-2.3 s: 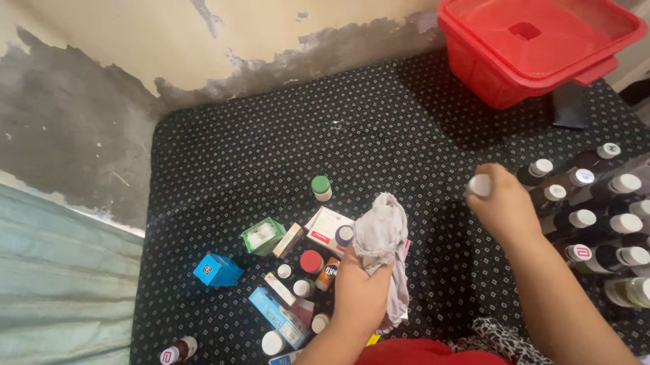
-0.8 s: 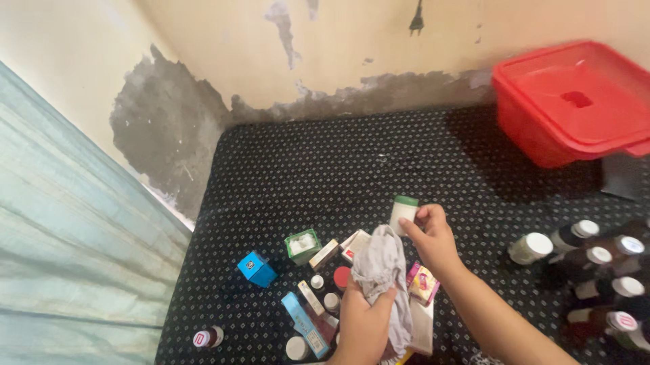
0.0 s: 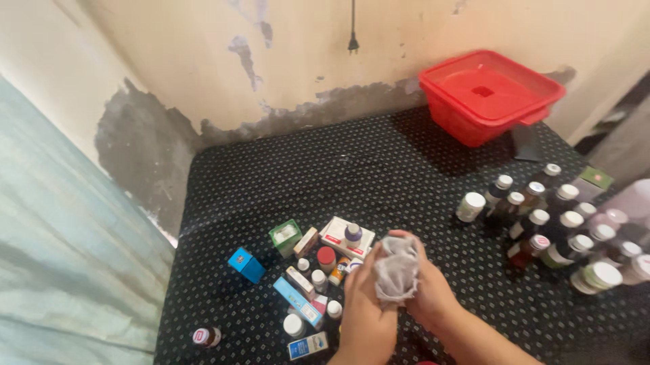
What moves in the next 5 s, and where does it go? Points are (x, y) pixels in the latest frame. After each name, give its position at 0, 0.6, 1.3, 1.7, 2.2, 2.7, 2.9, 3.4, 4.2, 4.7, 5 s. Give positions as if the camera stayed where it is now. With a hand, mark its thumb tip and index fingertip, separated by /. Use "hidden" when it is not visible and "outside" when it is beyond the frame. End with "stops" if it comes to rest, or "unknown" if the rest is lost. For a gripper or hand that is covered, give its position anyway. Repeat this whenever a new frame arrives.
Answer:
grey cloth: (397, 270) (444, 262) (572, 259) (579, 267) (567, 299) (529, 270) (531, 274) (518, 284) (444, 289) (399, 290) (367, 297)
white bottle with green cap: (420, 213) (481, 248) (638, 248) (645, 250) (631, 268) (599, 223) (563, 235) (495, 241) (487, 239) stops
small purple bottle with white cap: (352, 235) (352, 235) (352, 235) (352, 235) (352, 235) (352, 235) (352, 235) (352, 235) (352, 235) (352, 235) (365, 241)
left hand: (397, 293)/(382, 247) (455, 284)/(445, 250) (592, 272)/(568, 240) (580, 263)/(566, 244) (548, 268)/(554, 264) (520, 257)/(499, 244) (522, 260)/(504, 247) (509, 270)/(492, 254) (435, 274)/(432, 268) (390, 277)/(384, 260) (358, 288)/(353, 270)
right hand: (405, 249)/(393, 235) (468, 245)/(465, 222) (638, 237)/(598, 223) (634, 246)/(625, 226) (629, 279)/(620, 251) (597, 241)/(597, 211) (566, 248)/(555, 224) (529, 254)/(523, 248) (492, 247)/(495, 231) (405, 254)/(396, 229) (367, 255)/(351, 228)

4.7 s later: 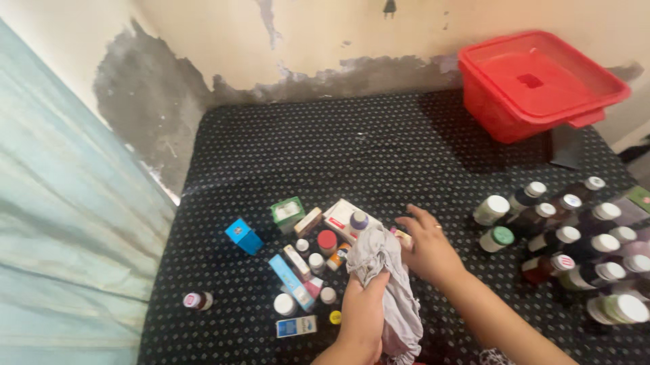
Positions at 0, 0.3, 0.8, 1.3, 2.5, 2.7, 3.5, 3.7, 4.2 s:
grey cloth: (391, 284) (356, 286) (349, 278) (425, 246) (483, 218) (495, 224) (484, 224) (507, 230) (515, 247)
small purple bottle with white cap: (359, 221) (368, 228) (385, 239) (443, 268) (516, 224) (523, 222) (509, 254) (519, 249) (556, 218)
left hand: (384, 270)/(380, 250) (349, 277)/(346, 255) (347, 271)/(347, 254) (424, 261)/(420, 230) (492, 236)/(488, 207) (503, 243)/(502, 219) (490, 237)/(483, 222) (515, 249)/(502, 217) (511, 260)/(502, 224)
right hand: (405, 245)/(399, 219) (364, 241)/(351, 211) (378, 246)/(391, 224) (444, 280)/(437, 246) (501, 238)/(496, 198) (510, 229)/(498, 194) (496, 268)/(498, 218) (501, 264)/(504, 212) (535, 227)/(546, 205)

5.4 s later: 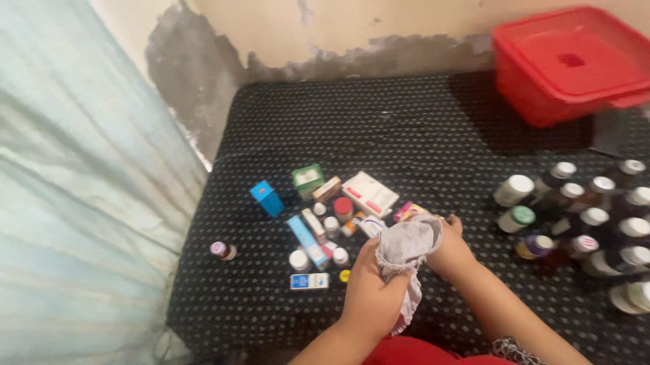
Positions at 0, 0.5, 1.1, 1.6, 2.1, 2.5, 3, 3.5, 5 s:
grey cloth: (408, 253) (341, 256) (336, 232) (442, 257) (434, 220) (492, 219) (460, 201) (485, 258) (506, 246)
white bottle with red cap: (343, 209) (361, 208) (385, 207) (427, 209) (464, 226) (472, 224) (481, 221) (517, 211) hidden
left hand: (410, 268)/(403, 241) (342, 271)/(340, 248) (345, 245)/(331, 221) (441, 287)/(432, 230) (432, 218)/(420, 198) (506, 250)/(489, 202) (471, 214)/(462, 186) (491, 226)/(492, 220) (517, 260)/(493, 228)
right hand: (410, 253)/(405, 232) (344, 231)/(333, 205) (388, 207)/(394, 182) (444, 212)/(430, 190) (484, 216)/(461, 194) (513, 203)/(493, 183) (513, 200)/(480, 184) (532, 208)/(553, 188) (505, 239)/(503, 222)

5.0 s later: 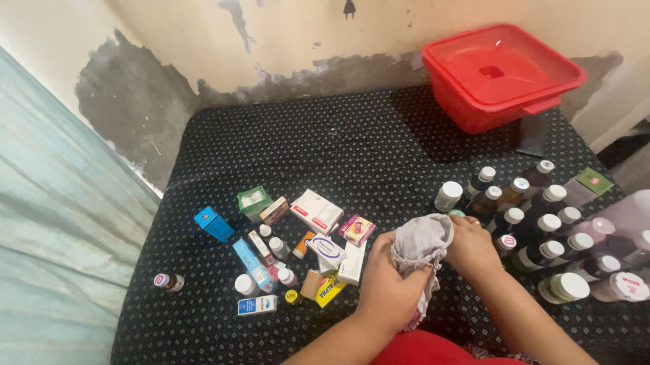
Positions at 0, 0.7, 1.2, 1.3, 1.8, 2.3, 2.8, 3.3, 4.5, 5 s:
grey cloth: (421, 251) (334, 257) (247, 261) (227, 268) (175, 285) (152, 263) (248, 209) (361, 222) (627, 326) (615, 313)
bright blue box: (214, 224) (214, 224) (214, 224) (214, 224) (206, 233) (209, 214) (307, 243) (393, 232) (644, 278) (621, 279)
left hand: (430, 264)/(411, 235) (336, 271)/(327, 245) (249, 276)/(246, 252) (230, 281)/(227, 253) (177, 291)/(166, 269) (156, 267)/(144, 246) (253, 235)/(252, 203) (363, 221)/(372, 195) (624, 307)/(624, 286) (625, 298)/(612, 269)
right hand: (439, 241)/(438, 225) (332, 259)/(323, 244) (250, 263)/(239, 247) (233, 259)/(220, 243) (200, 243)/(182, 214) (192, 219)/(203, 187) (292, 197)/(283, 186) (393, 207)/(383, 186) outside outside/(617, 234)

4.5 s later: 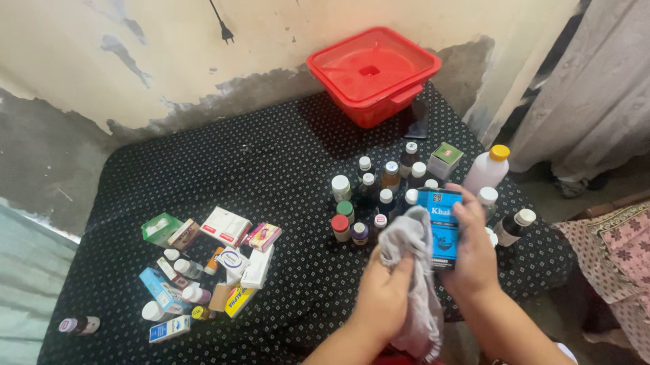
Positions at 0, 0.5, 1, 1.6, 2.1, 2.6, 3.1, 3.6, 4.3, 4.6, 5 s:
grey cloth: (414, 269) (405, 260) (384, 251) (386, 248) (384, 259) (359, 256) (337, 259) (243, 279) (86, 320) (67, 335) (54, 296)
bright blue box: (439, 227) (419, 232) (405, 243) (413, 240) (428, 224) (399, 243) (388, 237) (383, 244) stops
small white pill bottle: (154, 311) (154, 311) (154, 311) (154, 311) (154, 311) (154, 311) (154, 311) (154, 311) (144, 294) (139, 285) (132, 272)
left hand: (408, 253)/(414, 236) (408, 246)/(406, 224) (377, 228)/(373, 209) (382, 236)/(381, 218) (381, 248)/(375, 231) (355, 241)/(346, 227) (335, 247)/(326, 230) (236, 265)/(225, 247) (77, 323)/(71, 305) (57, 337)/(57, 313) (59, 308)/(41, 285)
right hand: (457, 205)/(444, 187) (442, 208)/(414, 195) (417, 220)/(395, 204) (425, 213)/(400, 195) (440, 206)/(438, 177) (406, 259)/(389, 229) (374, 240)/(365, 214) (258, 271)/(247, 246) (151, 313)/(144, 303) (127, 310)/(118, 298) (122, 257)/(122, 246)

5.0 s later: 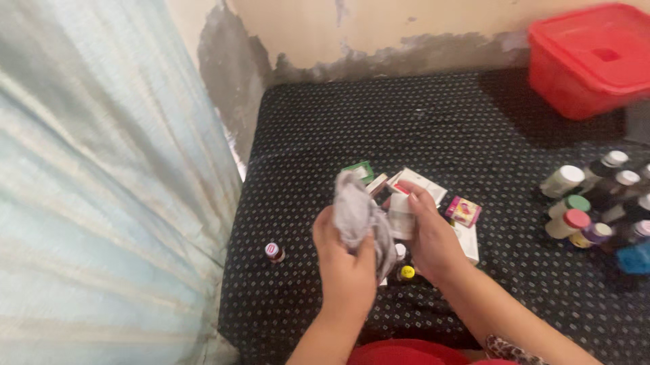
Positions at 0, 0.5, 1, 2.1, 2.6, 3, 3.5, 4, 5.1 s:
grey cloth: (361, 221) (522, 223) (599, 243) (634, 276) (624, 278) (556, 279) (374, 300) (284, 317) (448, 200)
small white pill bottle: (402, 216) (491, 210) (597, 204) (629, 207) (611, 213) stops
left hand: (367, 235)/(346, 206) (501, 240)/(515, 205) (601, 243)/(605, 216) (609, 236)/(617, 239) (605, 242)/(607, 242) (537, 251)/(541, 242) (352, 284)/(350, 263) (260, 309)/(266, 290) (455, 239)/(439, 203)
right hand: (410, 199)/(394, 186) (543, 195)/(523, 183) (616, 200)/(599, 186) (641, 212)/(640, 190) (629, 217)/(623, 202) (556, 217)/(552, 200) (372, 262)/(357, 240) (271, 282)/(258, 255) (467, 181)/(445, 173)

